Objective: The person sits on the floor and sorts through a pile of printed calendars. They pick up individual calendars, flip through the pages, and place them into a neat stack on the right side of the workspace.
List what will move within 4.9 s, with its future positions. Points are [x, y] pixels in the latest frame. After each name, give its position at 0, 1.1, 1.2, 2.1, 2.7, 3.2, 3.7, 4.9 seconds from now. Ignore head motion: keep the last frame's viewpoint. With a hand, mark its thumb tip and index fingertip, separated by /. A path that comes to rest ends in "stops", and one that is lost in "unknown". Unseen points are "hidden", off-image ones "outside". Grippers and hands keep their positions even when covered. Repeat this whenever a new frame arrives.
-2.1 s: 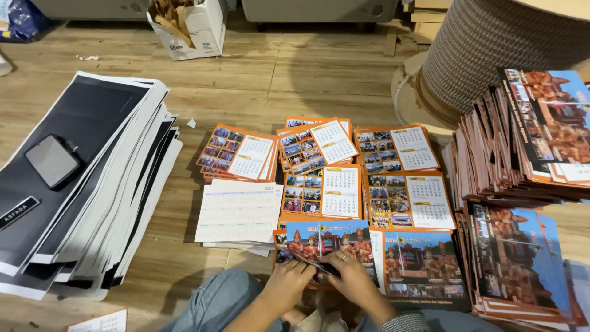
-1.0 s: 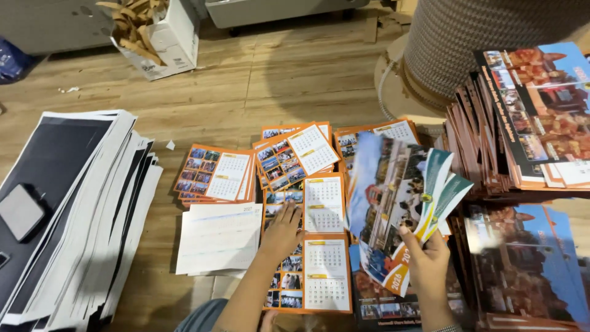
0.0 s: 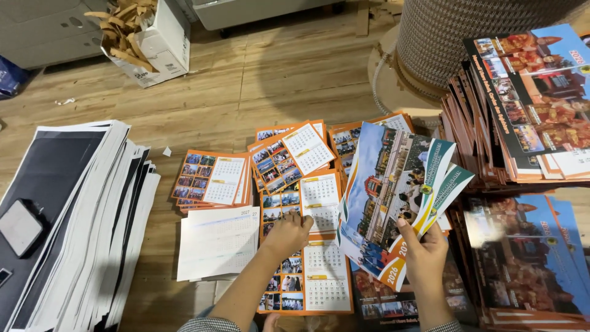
set of calendar pages with blue cover: [395, 201] [392, 202] [393, 202] [344, 233] [347, 239] [349, 233] [331, 206] [326, 262]
orange calendar page: [292, 157] [292, 157] [292, 157] [292, 157] [294, 155] [270, 130] [315, 262] hidden
left hand: [303, 232]/[304, 220] [307, 234]/[308, 216] [307, 233]/[307, 218] [324, 265]/[331, 257] [297, 181]/[291, 160] [263, 164]/[259, 151] [312, 299]/[313, 288] [219, 194]/[217, 198]
right hand: [402, 222]/[406, 223] [400, 221]/[404, 222] [401, 221]/[405, 220] [348, 259]/[338, 242] [354, 269]/[340, 254] [347, 262]/[342, 254] [364, 255]/[354, 237] [328, 291]/[318, 277]

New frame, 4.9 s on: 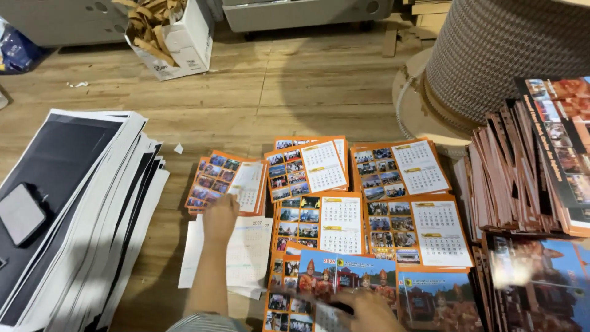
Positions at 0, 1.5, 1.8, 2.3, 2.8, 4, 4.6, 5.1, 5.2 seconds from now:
set of calendar pages with blue cover: [339, 286] [313, 294] [325, 288] [370, 260] [374, 263] outside [305, 304] [304, 322] [305, 319]
white year-overview calendar sheet: [230, 251] [227, 248] [224, 245] [224, 244] [183, 254] hidden hidden hidden hidden
left hand: [232, 199]/[230, 203] [216, 287]/[230, 272] [216, 277]/[226, 271] [227, 279]/[235, 273] [182, 269]/[180, 275] [249, 327]/[251, 305] [252, 305]/[251, 285] [268, 325]/[266, 307] [275, 314]/[271, 300]
right hand: [340, 317]/[329, 301] [325, 328]/[314, 309] [339, 317]/[335, 309] [376, 312]/[381, 299] [378, 312]/[383, 297] [347, 319]/[384, 289] [358, 320]/[369, 317] [353, 324]/[353, 316] [351, 329]/[350, 322]

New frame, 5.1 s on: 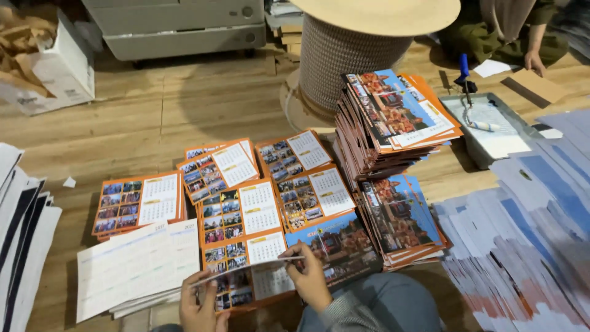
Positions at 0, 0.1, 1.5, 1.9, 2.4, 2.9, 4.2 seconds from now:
set of calendar pages with blue cover: [247, 271] [248, 277] [405, 214] stops
second set of calendar pages with blue cover: [334, 251] [334, 251] [334, 251] [330, 249] [331, 245] [315, 193] [317, 192]
left hand: [216, 286]/[211, 273] [221, 286]/[214, 277] [313, 290]/[315, 286] [315, 285]/[321, 282] [328, 268]/[337, 260] [298, 230]/[298, 220] [306, 202]/[301, 198]
right hand: [287, 263]/[285, 256] [287, 274]/[285, 267] [389, 243]/[388, 239] [372, 253]/[371, 242] [345, 275]/[328, 251] [325, 221]/[315, 203] [318, 219]/[320, 209]

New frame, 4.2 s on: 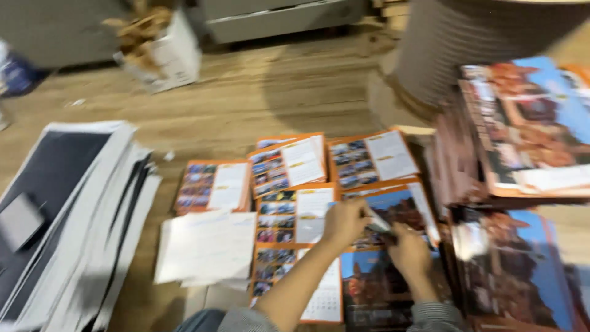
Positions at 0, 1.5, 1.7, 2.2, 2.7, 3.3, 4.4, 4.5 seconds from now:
second set of calendar pages with blue cover: [387, 214] [404, 189] [407, 186] [374, 202] [301, 267] [299, 278] [294, 285] [303, 265]
left hand: [371, 221]/[367, 216] [339, 189]/[349, 188] [341, 193]/[357, 184] [354, 214]/[359, 206] [283, 325]/[279, 300] [266, 316]/[278, 311] [248, 297]/[244, 289] [228, 279]/[227, 261]
right hand: [386, 240]/[391, 229] [415, 221]/[418, 217] [425, 218]/[423, 217] [375, 235]/[373, 210] [319, 291]/[298, 279] [305, 309]/[298, 297] [308, 304]/[305, 299] [321, 294]/[316, 288]

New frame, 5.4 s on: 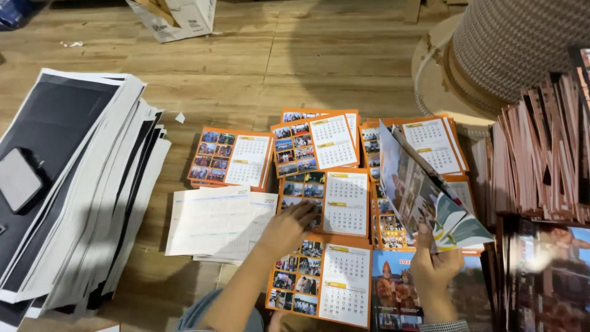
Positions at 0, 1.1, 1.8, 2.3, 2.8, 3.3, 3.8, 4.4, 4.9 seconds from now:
second set of calendar pages with blue cover: [419, 194] [340, 208] [386, 183] [427, 175] [437, 175] [369, 188] [338, 210] [339, 211] [361, 193]
orange calendar page: [323, 203] [315, 228] hidden hidden hidden hidden hidden hidden hidden
orange calendar page: [314, 145] [314, 145] [313, 145] [314, 146] [315, 143] [324, 194] hidden hidden hidden
orange calendar page: [230, 159] [230, 159] [230, 159] [230, 159] [230, 159] [230, 159] [229, 159] [228, 161] [271, 200]
left hand: [313, 227]/[318, 212] [316, 250]/[334, 245] [298, 177]/[298, 164] [293, 177]/[299, 169] [305, 171]/[303, 153] [326, 209]/[339, 213] [265, 181]/[253, 170] [246, 185]/[250, 183] [295, 229]/[296, 237]
right hand: [424, 229]/[425, 232] [357, 242]/[351, 226] [393, 221]/[398, 214] [420, 213]/[426, 202] [431, 210]/[440, 199] [417, 245]/[409, 213] [357, 249]/[345, 228] [358, 248]/[348, 230] [374, 228]/[375, 221]

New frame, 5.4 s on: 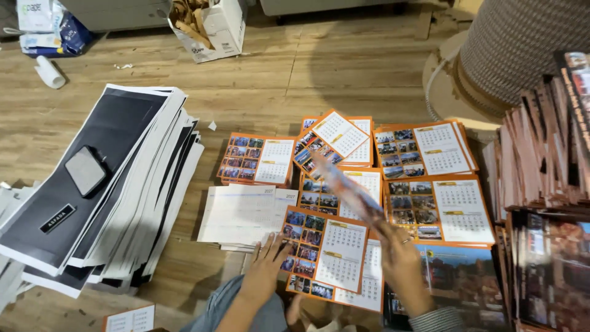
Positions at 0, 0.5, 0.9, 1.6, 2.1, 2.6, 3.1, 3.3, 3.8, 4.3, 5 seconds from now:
second set of calendar pages with blue cover: [350, 194] [317, 248] [319, 251] [322, 256] [325, 250] [328, 249] [307, 274] [320, 274] [326, 277] [330, 279] [588, 298]
white year-overview calendar sheet: [240, 215] [240, 215] [240, 215] [235, 214] [228, 219] [310, 261] hidden hidden hidden hidden hidden
left hand: [265, 271]/[291, 245] [281, 280]/[281, 284] [286, 274]/[282, 275] [250, 251]/[251, 226] [236, 233]/[237, 231] [267, 250]/[268, 238] [276, 267]/[278, 254] [277, 275]/[279, 269] [286, 276]/[275, 244] [300, 277]/[277, 248] [341, 290]/[342, 266]
right hand: [382, 237]/[380, 221] [336, 284]/[323, 264] [342, 285]/[331, 268] [343, 293]/[323, 267] [346, 280]/[339, 259] [344, 278]/[346, 262] [313, 314]/[329, 272] [358, 274]/[397, 250] [368, 286]/[389, 263] [376, 292]/[399, 272] outside

